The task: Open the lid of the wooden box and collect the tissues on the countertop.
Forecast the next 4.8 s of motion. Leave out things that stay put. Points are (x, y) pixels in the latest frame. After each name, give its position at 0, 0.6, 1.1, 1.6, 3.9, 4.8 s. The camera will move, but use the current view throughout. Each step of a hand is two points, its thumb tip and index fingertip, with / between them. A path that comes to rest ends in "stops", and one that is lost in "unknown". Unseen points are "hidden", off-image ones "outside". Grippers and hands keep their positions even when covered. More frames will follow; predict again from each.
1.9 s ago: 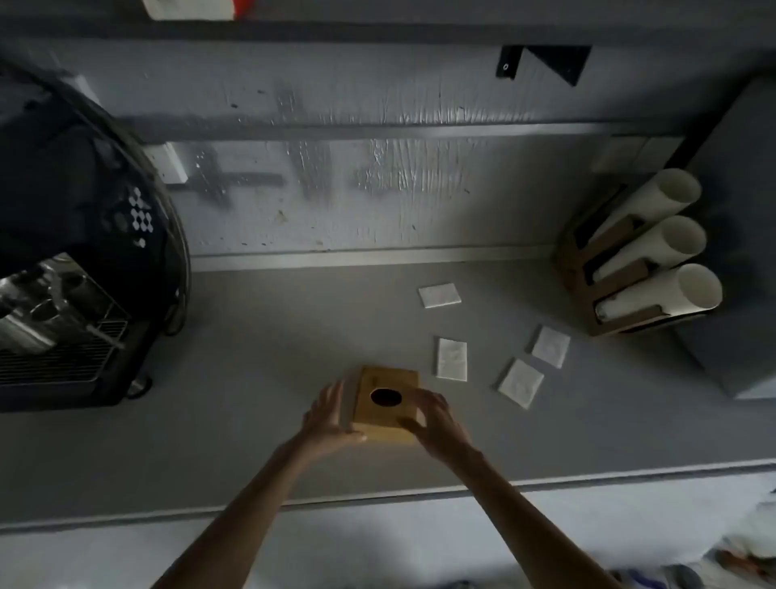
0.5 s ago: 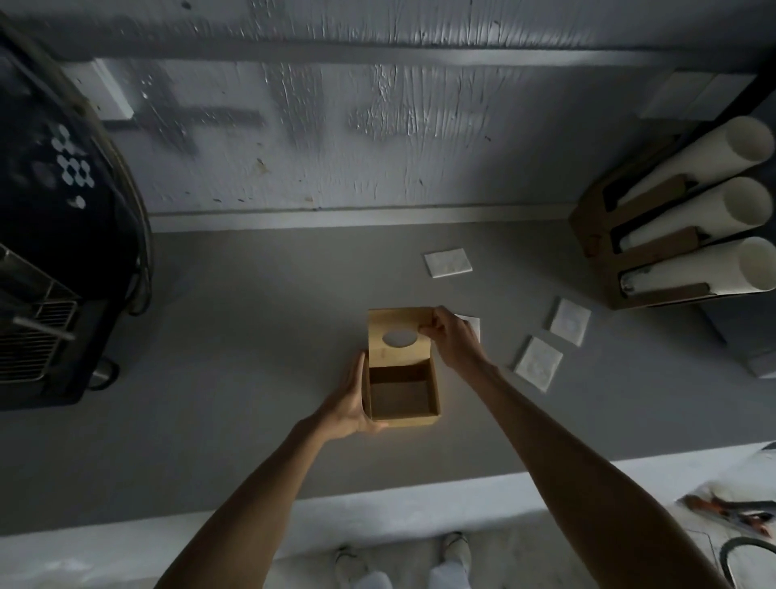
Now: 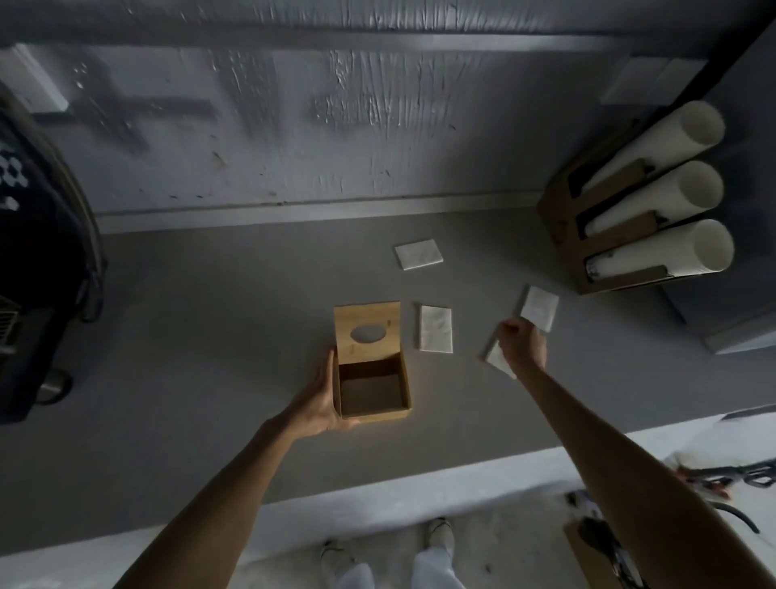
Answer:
folded white tissue: (501, 357) (506, 347) (476, 334) (436, 306) (405, 255) (540, 291)
folded white tissue: (418, 254) (418, 254) (418, 254) (418, 254) (406, 265) hidden
left hand: (377, 378)/(379, 350) (371, 420)/(346, 341) (367, 420)/(348, 344) (366, 419)/(335, 341) stops
right hand: (502, 328)/(497, 330) (512, 335)/(533, 327) (487, 336)/(492, 328) (445, 305)/(451, 298) (416, 266)/(402, 247) (550, 290)/(551, 284)

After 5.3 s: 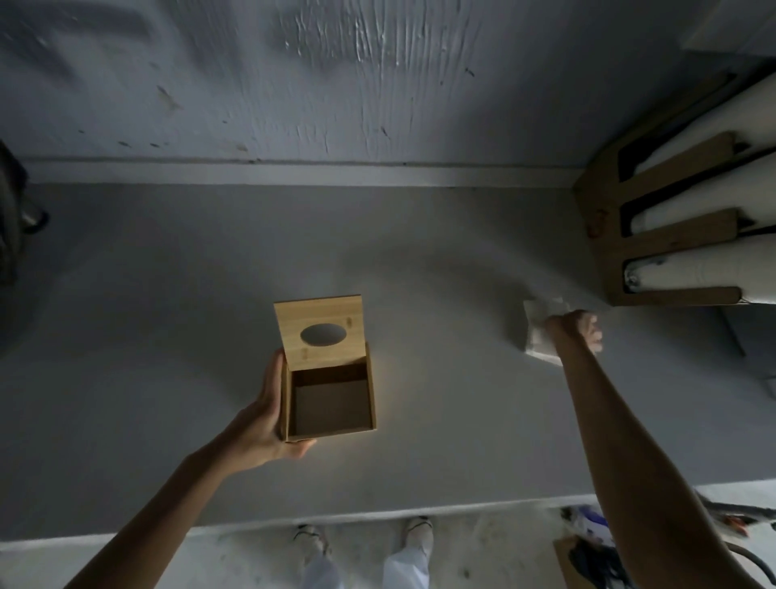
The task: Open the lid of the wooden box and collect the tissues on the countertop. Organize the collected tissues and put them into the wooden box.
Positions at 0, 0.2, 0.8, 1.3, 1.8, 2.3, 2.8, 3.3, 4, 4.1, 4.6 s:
folded white tissue: (544, 323) (487, 329) (415, 437) (522, 424) (494, 440) (494, 452) (495, 452) stops
folded white tissue: (543, 346) (493, 355) hidden hidden hidden hidden hidden hidden hidden hidden hidden
left hand: (317, 445)/(288, 344) (316, 445)/(277, 344) (349, 472)/(316, 458) (504, 426)/(501, 415) (497, 440)/(481, 416) (470, 468)/(479, 431) (479, 460)/(483, 436) (472, 449)/(477, 427) (465, 454)/(476, 423) (461, 455)/(475, 428) (465, 446)/(463, 433)
right hand: (559, 314)/(586, 321) (489, 323)/(514, 315) (428, 444)/(423, 424) (517, 433)/(534, 397) (511, 446)/(524, 401) (511, 490)/(513, 429) (515, 480)/(520, 429) (529, 463)/(526, 438) (523, 465)/(529, 438) (527, 464)/(532, 444) (530, 467)/(531, 454)

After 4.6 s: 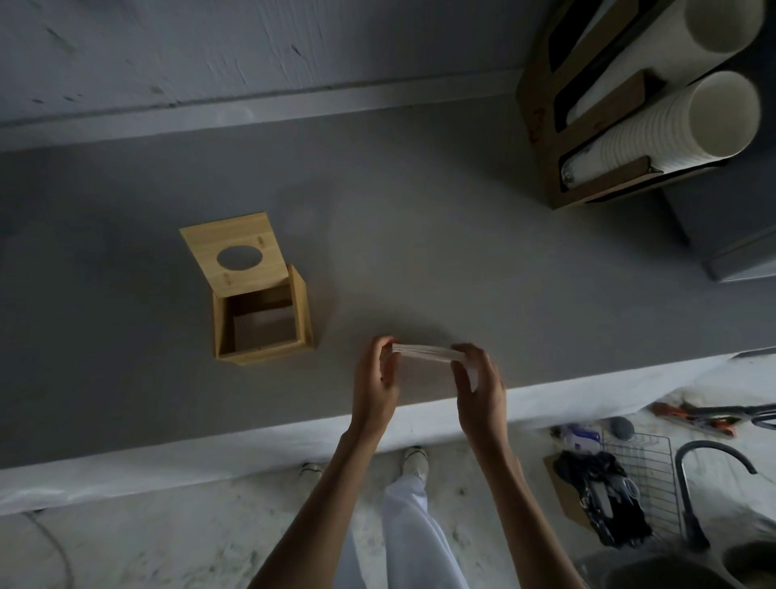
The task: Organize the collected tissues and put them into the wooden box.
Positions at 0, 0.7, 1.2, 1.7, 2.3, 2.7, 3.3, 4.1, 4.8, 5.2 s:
folded white tissue: (428, 353) (291, 361) (250, 322) (257, 324) (257, 333) (259, 330) stops
left hand: (395, 352)/(393, 341) (253, 363)/(247, 356) (212, 317)/(209, 309) (222, 345)/(220, 313) (241, 362)/(237, 355) (234, 328)/(242, 318) (237, 333)/(244, 320) (222, 335)/(227, 328) (230, 330)/(233, 306) (234, 327)/(234, 309)
right hand: (457, 364)/(456, 351) (329, 355)/(330, 341) (283, 301)/(280, 302) (289, 315)/(282, 297) (279, 350)/(266, 341) (275, 317)/(280, 314) (284, 320)/(291, 314) (278, 325)/(291, 318) (290, 326)/(301, 313) (282, 343)/(283, 354)

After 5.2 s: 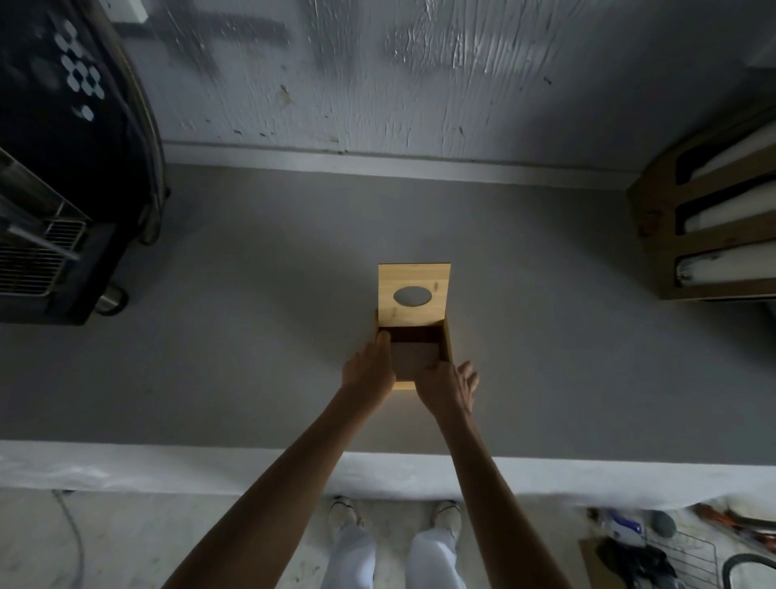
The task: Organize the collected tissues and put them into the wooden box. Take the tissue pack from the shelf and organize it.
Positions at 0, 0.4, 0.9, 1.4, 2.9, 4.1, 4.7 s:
thick stack of white tissues: hidden hidden hidden hidden hidden outside (581, 424)
right hand: (430, 378)/(429, 388) (435, 359)/(438, 349) outside unknown

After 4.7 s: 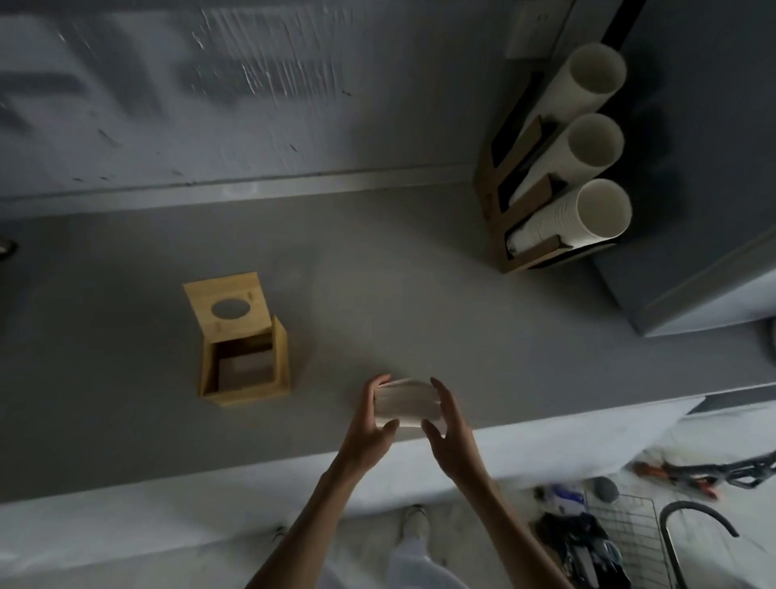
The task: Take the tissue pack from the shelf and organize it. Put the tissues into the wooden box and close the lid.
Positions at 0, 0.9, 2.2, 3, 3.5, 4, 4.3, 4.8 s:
thick stack of white tissues: (406, 402) (413, 410) (426, 412) (234, 352) (240, 357) (239, 363) stops
left hand: (396, 426)/(390, 382) (397, 418)/(404, 384) (402, 417)/(401, 405) (210, 351)/(220, 355) (211, 347)/(214, 355) (204, 359)/(200, 357) (201, 357)/(203, 356) (214, 369)/(215, 355)
right hand: (426, 426)/(434, 380) (431, 435)/(454, 381) (449, 430)/(453, 401) (259, 347)/(256, 357) (267, 346)/(270, 348) (263, 350)/(275, 336) (261, 359)/(256, 337) (266, 366)/(263, 344)

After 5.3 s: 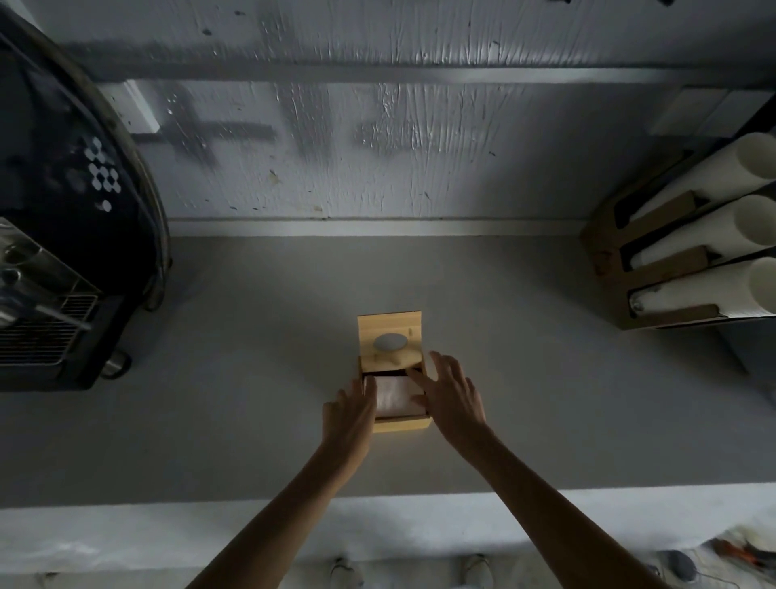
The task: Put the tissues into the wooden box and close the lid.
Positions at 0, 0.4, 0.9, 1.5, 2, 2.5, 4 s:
left hand: (361, 431)/(364, 391) (360, 401)/(364, 387) (368, 405)/(369, 379) (382, 408)/(366, 377) (372, 411)/(361, 391) (370, 417)/(370, 394) (382, 411)/(383, 380)
right hand: (420, 407)/(413, 374) (417, 395)/(416, 378) (420, 400)/(417, 378) (397, 395)/(391, 382) (389, 395)/(387, 385) (397, 392)/(390, 386) (416, 405)/(408, 376)

